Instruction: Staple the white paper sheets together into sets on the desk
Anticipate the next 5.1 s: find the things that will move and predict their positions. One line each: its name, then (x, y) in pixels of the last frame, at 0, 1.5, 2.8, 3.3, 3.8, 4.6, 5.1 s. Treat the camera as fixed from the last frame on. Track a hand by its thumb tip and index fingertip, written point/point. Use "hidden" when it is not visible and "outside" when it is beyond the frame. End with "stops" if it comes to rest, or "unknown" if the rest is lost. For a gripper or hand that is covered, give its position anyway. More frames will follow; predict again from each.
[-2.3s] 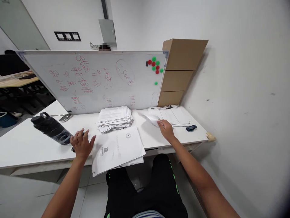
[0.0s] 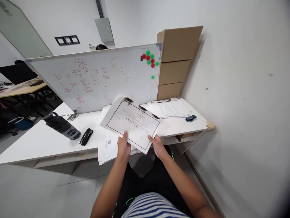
black stapler: (86, 137) (86, 137) (86, 137) (86, 137) (86, 137) (87, 137) (104, 142)
paper set with printed black border: (132, 124) (137, 136) (137, 137) (137, 137) (137, 137) (144, 143) (143, 145)
left hand: (127, 130)/(124, 131) (115, 141)/(112, 137) (116, 142)/(113, 139) (116, 143)/(113, 139) (114, 142)/(111, 139) (90, 140)/(86, 140) (104, 148)/(102, 142)
right hand: (149, 135)/(150, 130) (155, 134)/(153, 133) (154, 135)/(152, 134) (153, 136)/(152, 135) (154, 136)/(152, 135) (161, 143)/(161, 141) (160, 145)/(159, 143)

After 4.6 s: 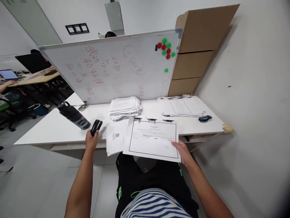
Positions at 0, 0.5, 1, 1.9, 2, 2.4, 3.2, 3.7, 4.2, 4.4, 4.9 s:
black stapler: (96, 127) (113, 134) (117, 134) (119, 136) (119, 136) (120, 135) (123, 126) (124, 125) stops
paper set with printed black border: (153, 139) (151, 141) (154, 141) (155, 143) (155, 142) (154, 143) (144, 135) (147, 134) stops
left hand: (99, 130)/(95, 130) (113, 140)/(111, 134) (116, 139)/(113, 133) (118, 140)/(117, 135) (118, 140)/(117, 135) (119, 140)/(118, 135) (123, 121)/(122, 118) (131, 113)/(127, 109) (131, 115)/(128, 110) (132, 115)/(129, 109) (133, 115)/(131, 111)
right hand: (171, 141)/(170, 139) (169, 142)/(168, 140) (172, 143)/(170, 141) (172, 143)/(171, 141) (173, 143)/(172, 141) (172, 143)/(171, 142) (160, 131)/(159, 131) (161, 126)/(161, 125) (162, 126)/(162, 128) stops

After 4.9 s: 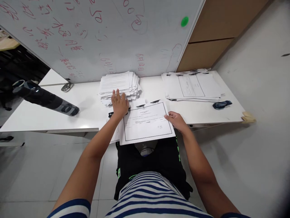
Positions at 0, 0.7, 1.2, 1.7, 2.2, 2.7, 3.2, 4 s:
black stapler: (119, 113) (117, 113) (120, 111) (89, 114) (86, 113) stops
paper set with printed black border: (145, 122) (146, 125) (146, 131) (134, 133) (122, 126) stops
left hand: (129, 100)/(125, 93) (126, 99)/(123, 93) (123, 115)/(121, 107) (89, 115)/(86, 113) (89, 115)/(85, 112) stops
right hand: (164, 115)/(164, 117) (164, 116)/(165, 117) (164, 116)/(165, 117) (156, 117)/(156, 117) (145, 112)/(147, 111) (172, 95)/(177, 92) (177, 94)/(183, 91) (176, 90)/(177, 92)

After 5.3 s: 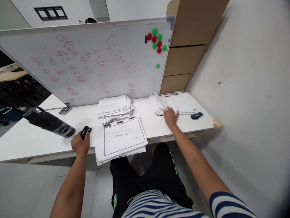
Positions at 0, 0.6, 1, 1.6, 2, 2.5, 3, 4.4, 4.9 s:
plain white paper set: (167, 103) (154, 110) (151, 132) (163, 114) (168, 112) (162, 111) (161, 111) (158, 119) (172, 135)
left hand: (88, 133)/(82, 131) (99, 129)/(87, 122) (136, 124)/(132, 115) (150, 112)/(146, 108) (157, 111)/(154, 110) (154, 108)/(151, 108) (153, 113)/(150, 112) (162, 133)/(157, 130) (94, 135)/(89, 133)
right hand: (165, 111)/(164, 110) (172, 118)/(164, 115) (183, 114)/(164, 115) (170, 120)/(169, 119) (170, 121)/(169, 119) (172, 119)/(170, 119) (170, 122)/(168, 120) (169, 139)/(166, 137) (183, 152)/(181, 150)

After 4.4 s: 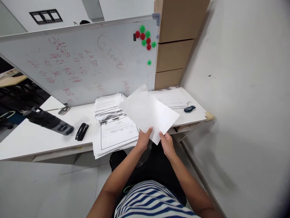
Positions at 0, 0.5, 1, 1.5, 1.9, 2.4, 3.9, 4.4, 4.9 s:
black stapler: (82, 131) (82, 131) (82, 128) (93, 128) (110, 128) (113, 129) (116, 127) (115, 129) (119, 129)
plain white paper set: (150, 113) (164, 128) (157, 132) (146, 135) (144, 137) (145, 138) (138, 137) (138, 140) (141, 136)
left hand: (152, 126)/(149, 123) (90, 131)/(86, 130) (86, 130)/(82, 130) (95, 130)/(92, 127) (111, 132)/(110, 126) (114, 132)/(114, 126) (129, 117)/(129, 118) (129, 118)/(130, 119) (124, 131)/(122, 125)
right hand: (160, 131)/(158, 130) (174, 142)/(173, 141) (170, 146)/(169, 144) (162, 143)/(160, 141) (162, 145)/(159, 143) (162, 145)/(159, 144) (156, 141)/(153, 139) (153, 145)/(152, 143) (157, 140)/(156, 137)

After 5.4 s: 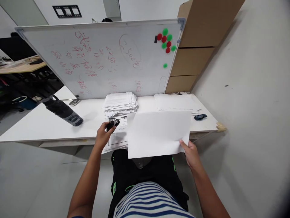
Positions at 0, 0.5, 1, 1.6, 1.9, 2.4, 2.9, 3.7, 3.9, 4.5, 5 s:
black stapler: (112, 124) (94, 127) (96, 124) (96, 123) (96, 124) (96, 124) (96, 123) (89, 124) (84, 130) stops
plain white paper set: (158, 134) (138, 131) (125, 132) stops
plain white paper set: hidden hidden hidden hidden (176, 104) (177, 104) (175, 105) (147, 106) (141, 106) (140, 125) (138, 114)
left hand: (115, 127)/(111, 124) (98, 128)/(93, 126) (99, 124)/(95, 121) (99, 123)/(94, 121) (100, 123)/(94, 121) (99, 123)/(93, 121) (99, 123)/(93, 121) (95, 123)/(88, 122) (103, 125)/(93, 117) (120, 127)/(118, 131) (124, 125)/(122, 125)
right hand: (180, 140)/(177, 137) (156, 136)/(153, 134) (156, 127)/(155, 125) (163, 110)/(163, 109) (164, 110)/(163, 110) (164, 111)/(163, 113) (162, 111)/(164, 113) (154, 110)/(151, 109) (163, 111)/(158, 108) (166, 122)/(160, 118) (153, 131)/(154, 124)

